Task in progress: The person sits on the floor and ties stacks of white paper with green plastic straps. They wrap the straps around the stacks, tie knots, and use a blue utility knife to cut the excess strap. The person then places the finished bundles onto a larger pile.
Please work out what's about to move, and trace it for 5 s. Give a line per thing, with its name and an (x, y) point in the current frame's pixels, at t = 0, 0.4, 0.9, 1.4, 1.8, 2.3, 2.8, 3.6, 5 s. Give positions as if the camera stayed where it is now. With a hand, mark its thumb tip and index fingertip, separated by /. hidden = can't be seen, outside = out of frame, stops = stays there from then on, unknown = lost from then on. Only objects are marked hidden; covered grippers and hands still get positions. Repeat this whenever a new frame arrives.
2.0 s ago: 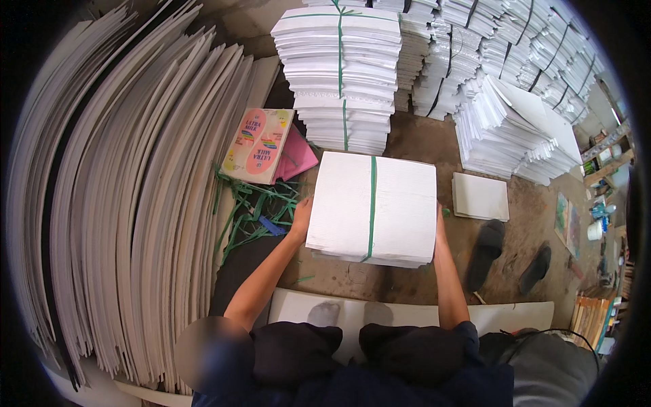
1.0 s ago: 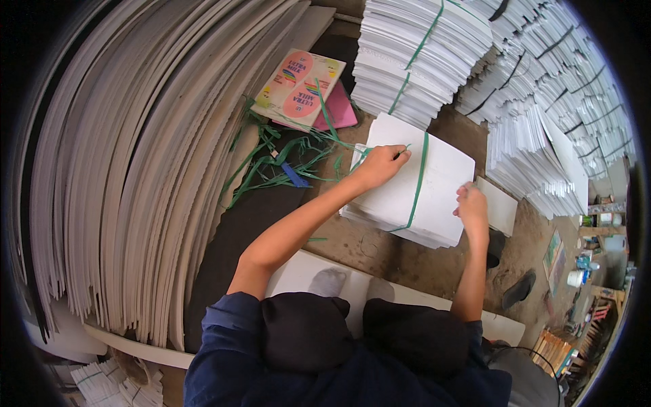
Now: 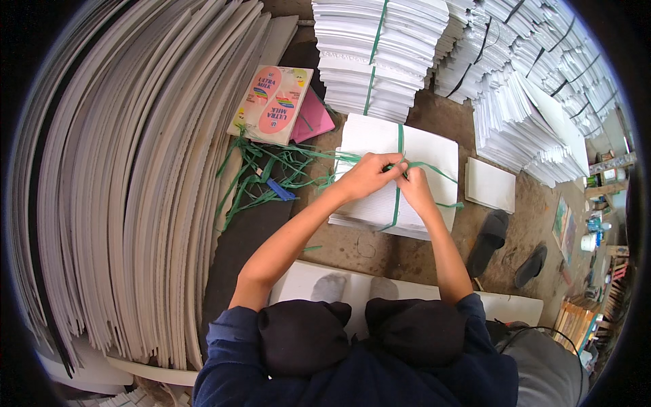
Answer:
green plastic tying strap: (427, 168) (428, 164) (456, 166) (452, 180) (447, 165) (440, 169) (423, 168) (414, 158) (401, 171)
thin frayed green strap strand: (348, 158) (343, 158) (345, 153) (350, 166) (232, 164) hidden hidden hidden hidden
left hand: (403, 167)/(402, 168) (398, 160)/(396, 169) (238, 125)/(244, 127) (341, 180)/(330, 159) (215, 153)/(201, 149) (325, 179)/(325, 172) (335, 144)/(328, 148) (404, 165)/(392, 156) (383, 152)/(383, 143)
right hand: (394, 173)/(394, 164) (396, 162)/(391, 157) (452, 155)/(448, 153) (450, 159)/(444, 156) (438, 170)/(440, 176) (427, 176)/(434, 179) (416, 174)/(425, 179) (411, 177)/(406, 146) (431, 171)/(427, 157)

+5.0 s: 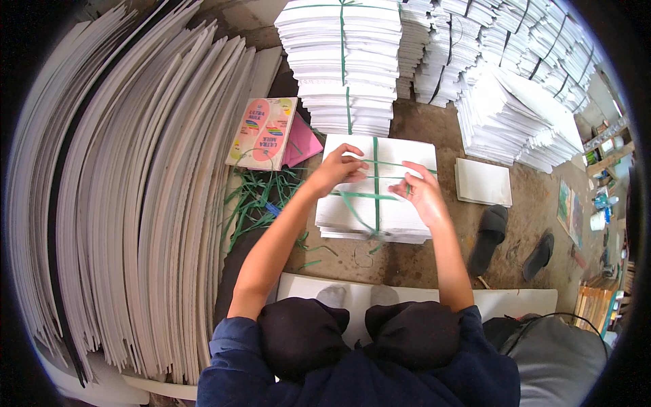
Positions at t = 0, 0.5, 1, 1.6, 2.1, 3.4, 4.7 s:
left hand: (361, 165)/(360, 156) (310, 161)/(300, 147) (374, 181)/(366, 171) (379, 178)/(368, 174) (375, 174)/(371, 174) (366, 166)/(363, 169) (352, 144)/(337, 152)
right hand: (407, 175)/(404, 163) (478, 171)/(477, 170) (459, 175)/(465, 170) (392, 181)/(396, 178) (384, 179)/(390, 175) (382, 174)/(382, 166) (406, 178)/(418, 168)

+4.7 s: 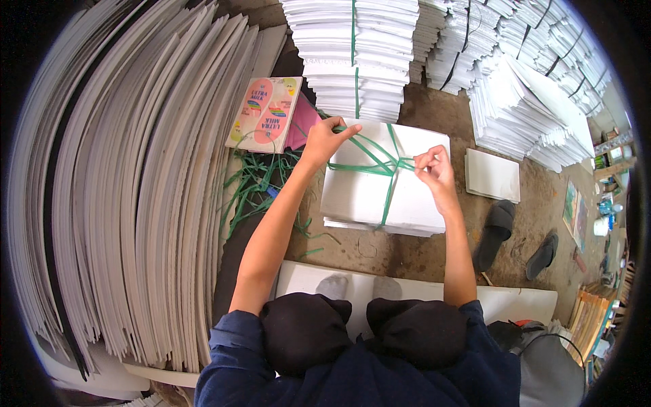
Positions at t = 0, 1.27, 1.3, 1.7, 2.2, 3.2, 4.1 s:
left hand: (360, 131)/(343, 138) (384, 149)/(367, 144) (383, 148)/(366, 143) (377, 136)/(367, 134) (396, 146)/(390, 144) (384, 147)/(375, 163) (306, 142)/(295, 136)
right hand: (416, 170)/(430, 159) (415, 149)/(410, 151) (414, 150)/(409, 152) (406, 150)/(403, 149) (398, 144)/(401, 160) (397, 164)/(391, 131) (471, 171)/(475, 174)

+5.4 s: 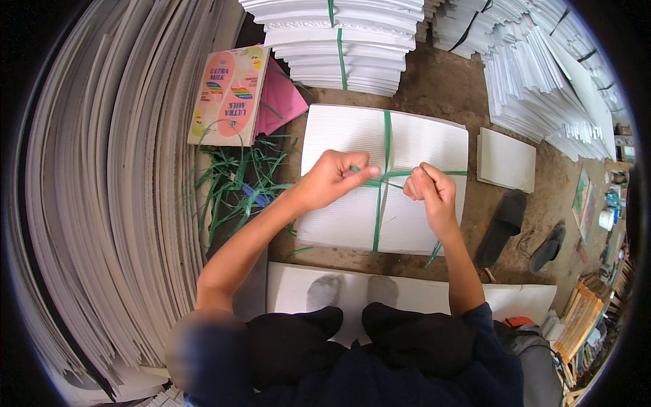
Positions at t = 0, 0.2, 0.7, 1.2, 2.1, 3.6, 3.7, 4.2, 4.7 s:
left hand: (377, 172)/(347, 179) (372, 179)/(344, 177) (365, 165)/(339, 170) (377, 188)/(351, 183) (356, 190)/(360, 177) (375, 180)/(378, 178) (372, 178)/(375, 178) (368, 173)/(348, 178) (323, 160)/(311, 162)
right hand: (416, 170)/(424, 193) (421, 169)/(426, 193) (421, 172)/(426, 197) (413, 188)/(423, 208) (434, 201)/(442, 206) (388, 178)/(395, 167) (385, 182)/(393, 171) (498, 166)/(470, 195) (487, 169)/(477, 192)

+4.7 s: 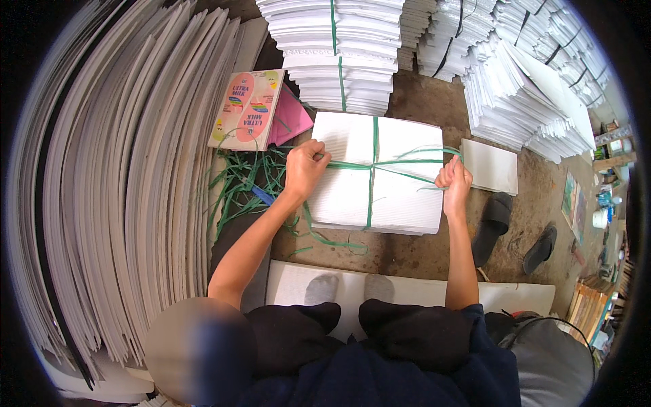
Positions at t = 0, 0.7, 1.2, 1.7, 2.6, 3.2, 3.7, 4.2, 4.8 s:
green plastic tying strap: (378, 165) (375, 167) (353, 174) (341, 170) (341, 170) (381, 164) (373, 165) (368, 165) (364, 168)
blue utility knife: (263, 195) (263, 195) (263, 195) (258, 193) (266, 198) (417, 224) (394, 202) (373, 203) (362, 201)
left hand: (326, 155)/(316, 156) (319, 160)/(306, 170) (319, 189)/(321, 189) (241, 227)/(241, 228) (223, 179)/(224, 174) (387, 180)/(363, 157) (361, 177)/(351, 167) (340, 179)/(336, 186) (338, 181)/(331, 190)
right hand: (460, 156)/(454, 178) (457, 169)/(448, 195) (330, 197)/(330, 195) (267, 200)/(267, 197) (271, 205)/(271, 203) (416, 224)/(413, 214) (392, 212)/(394, 201) (375, 228)/(380, 217) (363, 224)/(370, 219)

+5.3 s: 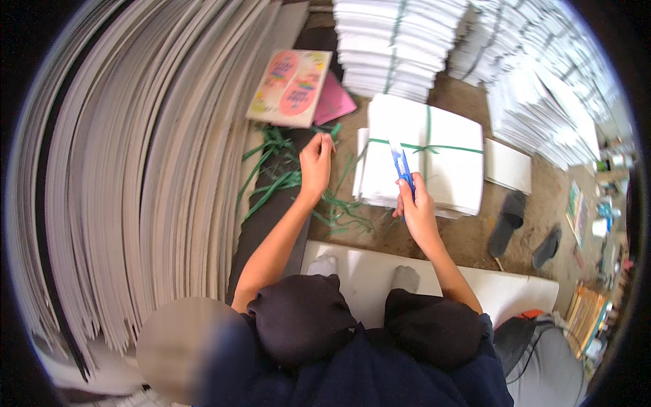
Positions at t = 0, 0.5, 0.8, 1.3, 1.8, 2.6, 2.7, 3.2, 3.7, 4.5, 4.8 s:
white paper stack with green strap: (422, 157) (422, 157) (422, 157) (422, 157) (424, 159) (489, 121) (488, 115) (496, 105) (486, 84) (477, 92) (470, 86)
green plastic tying strap: (425, 148) (425, 148) (425, 148) (425, 148) (432, 146) (500, 112) (499, 104) (514, 97) (496, 78) (479, 77) (468, 69)
blue utility knife: (402, 167) (312, 187) (328, 190) (328, 190) (328, 190) (328, 190) (328, 190) (328, 190) (328, 190) hidden hidden
left hand: (327, 136)/(328, 151) (257, 181)/(249, 173) (297, 145)/(295, 136) (406, 148)/(400, 136) (383, 175)/(350, 142) (456, 135)/(437, 116) (456, 131)/(437, 114) (481, 123)/(458, 109) (464, 91)/(447, 80) (430, 96)/(425, 103) (423, 93)/(419, 110)
right hand: (399, 183)/(400, 184) (313, 196)/(316, 180) (367, 178)/(358, 166) (443, 171)/(448, 156) (431, 149)/(443, 137) (499, 115)/(512, 110) (498, 107)/(512, 103) (512, 100)/(525, 98) (496, 80)/(504, 78) (521, 129)/(511, 126) (517, 123)/(507, 126)

